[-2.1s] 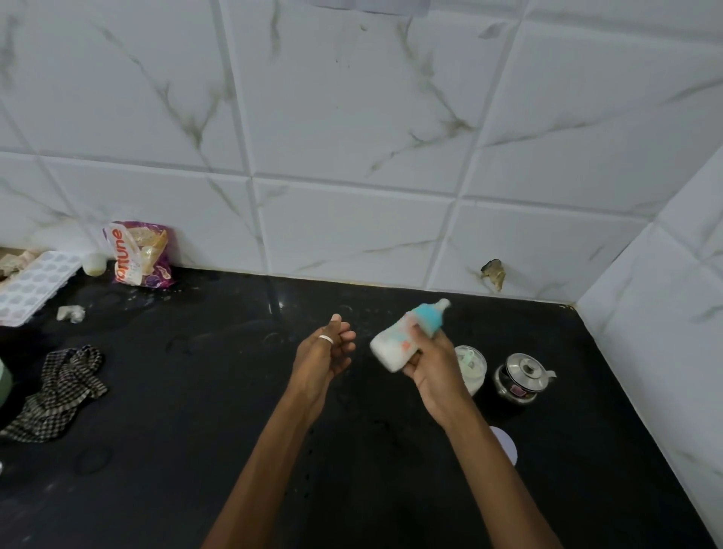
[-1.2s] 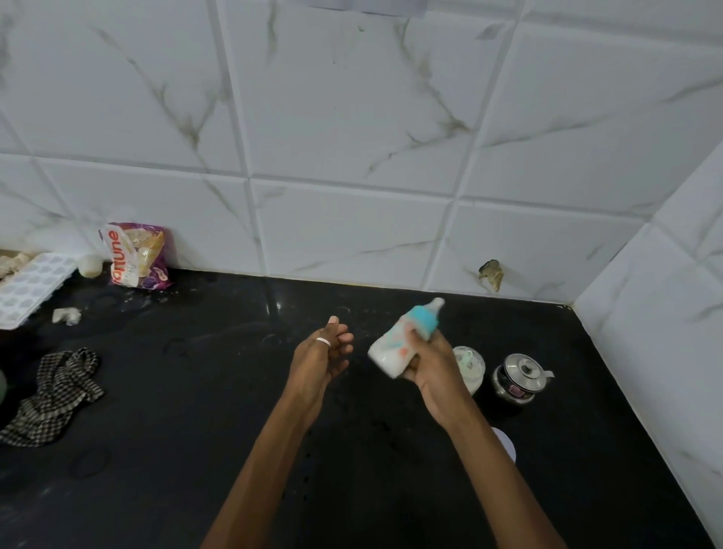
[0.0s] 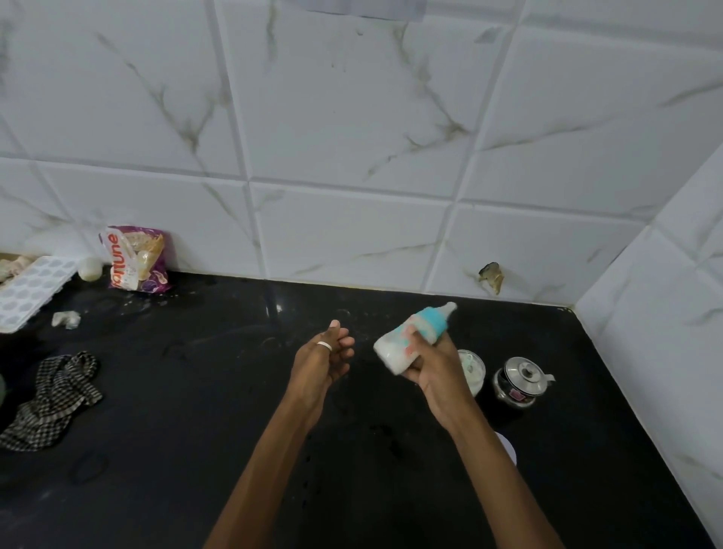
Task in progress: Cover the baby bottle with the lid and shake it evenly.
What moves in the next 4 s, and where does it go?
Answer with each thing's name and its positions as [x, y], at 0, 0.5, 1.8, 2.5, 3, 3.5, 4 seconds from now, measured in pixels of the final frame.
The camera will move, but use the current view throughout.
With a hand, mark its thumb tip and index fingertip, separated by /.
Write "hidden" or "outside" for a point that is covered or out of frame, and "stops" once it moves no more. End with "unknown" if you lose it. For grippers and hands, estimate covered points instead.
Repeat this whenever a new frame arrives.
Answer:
baby bottle with blue collar: [411, 338] [395, 351] [413, 341] [400, 349] [412, 340] [392, 355] [385, 363]
right hand: [407, 331]/[415, 318] [388, 343]/[397, 328] [414, 330]/[417, 322] [399, 340]/[401, 330] [416, 331]/[410, 325] [388, 342]/[392, 331] [383, 351]/[386, 341]

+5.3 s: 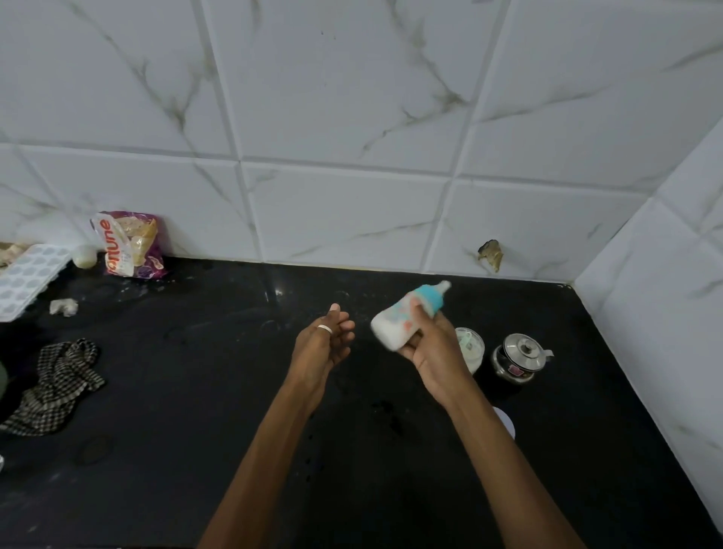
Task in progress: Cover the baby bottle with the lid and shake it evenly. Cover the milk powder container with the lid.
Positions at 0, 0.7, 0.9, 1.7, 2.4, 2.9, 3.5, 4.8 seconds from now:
baby bottle with blue collar: [407, 317] [395, 318] [410, 309] [401, 317] [383, 337] [394, 357] [379, 339] [368, 346]
left hand: [336, 308]/[350, 316] [336, 308]/[349, 317] [336, 307]/[349, 317] [335, 308]/[348, 317] [333, 308]/[346, 317] [326, 316]/[338, 322] [317, 341]/[327, 351] [320, 356]/[331, 366]
right hand: [410, 304]/[409, 299] [400, 304]/[398, 298] [413, 299]/[409, 294] [404, 307]/[402, 299] [389, 318]/[389, 311] [384, 350]/[400, 338] [364, 341]/[386, 323] [372, 379]/[401, 348]

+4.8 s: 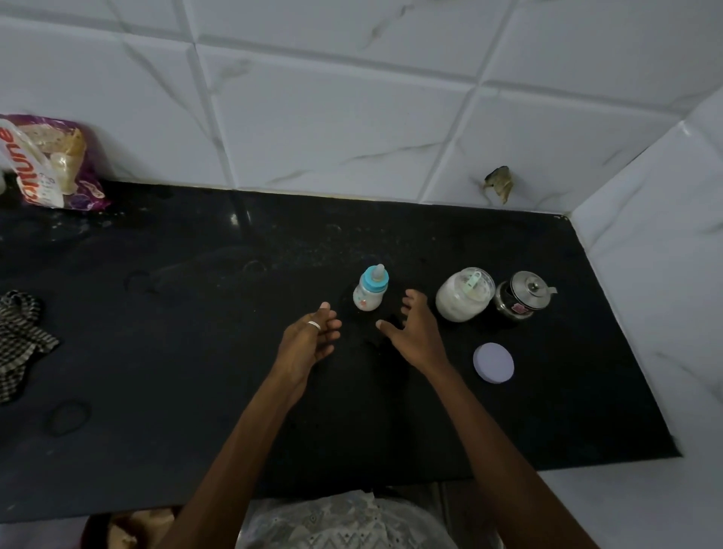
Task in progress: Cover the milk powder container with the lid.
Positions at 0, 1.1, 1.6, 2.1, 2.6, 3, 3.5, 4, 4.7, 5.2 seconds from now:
clear milk powder jar: [464, 294] [464, 294] [464, 294] [468, 295] [477, 279] [488, 250] [519, 252] [531, 254] [510, 257] [509, 260]
round lavender lid: [494, 362] [489, 363] [481, 362] [517, 294] [530, 250] [550, 224] [551, 233] [555, 230] [564, 235] [566, 246]
left hand: [325, 306]/[336, 314] [441, 370]/[447, 378] [470, 354]/[435, 323] [491, 331]/[445, 273] [501, 303]/[479, 267] [455, 250]/[438, 243] [539, 284]/[505, 237] [557, 286]/[516, 218] [523, 264]/[474, 232] [522, 265]/[485, 236]
right hand: [378, 324]/[407, 290] [499, 373]/[500, 336] [491, 385]/[479, 340] [518, 315]/[520, 265] [537, 276]/[522, 220] [582, 250]/[537, 204] [579, 258]/[532, 213] [566, 232]/[554, 190] [578, 235]/[565, 203] [599, 270]/[554, 219]

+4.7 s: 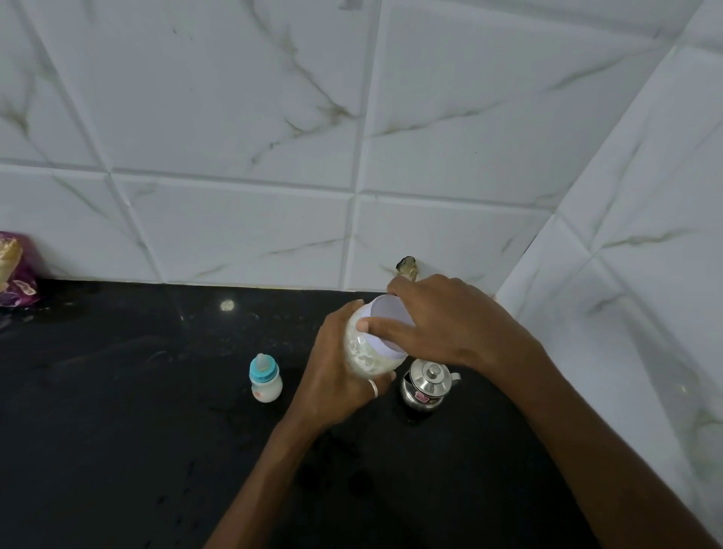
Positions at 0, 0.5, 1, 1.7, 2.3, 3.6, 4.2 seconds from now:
clear milk powder jar: [373, 343] [372, 347] [372, 347] [375, 354] [367, 347] [359, 379] [356, 382]
round lavender lid: [389, 323] [389, 333] [388, 326] [391, 333] [378, 326] [359, 368] [356, 375]
left hand: [379, 350]/[342, 320] [378, 351]/[352, 323] [401, 379]/[373, 308] [361, 352]/[336, 341] [351, 333]/[329, 343] [368, 402]/[341, 359] [354, 418]/[338, 364]
right hand: [360, 325]/[387, 293] [405, 357]/[352, 309] [377, 359]/[362, 280] [364, 343]/[386, 296] [351, 336]/[360, 294] [345, 393]/[364, 354] [344, 396]/[364, 356]

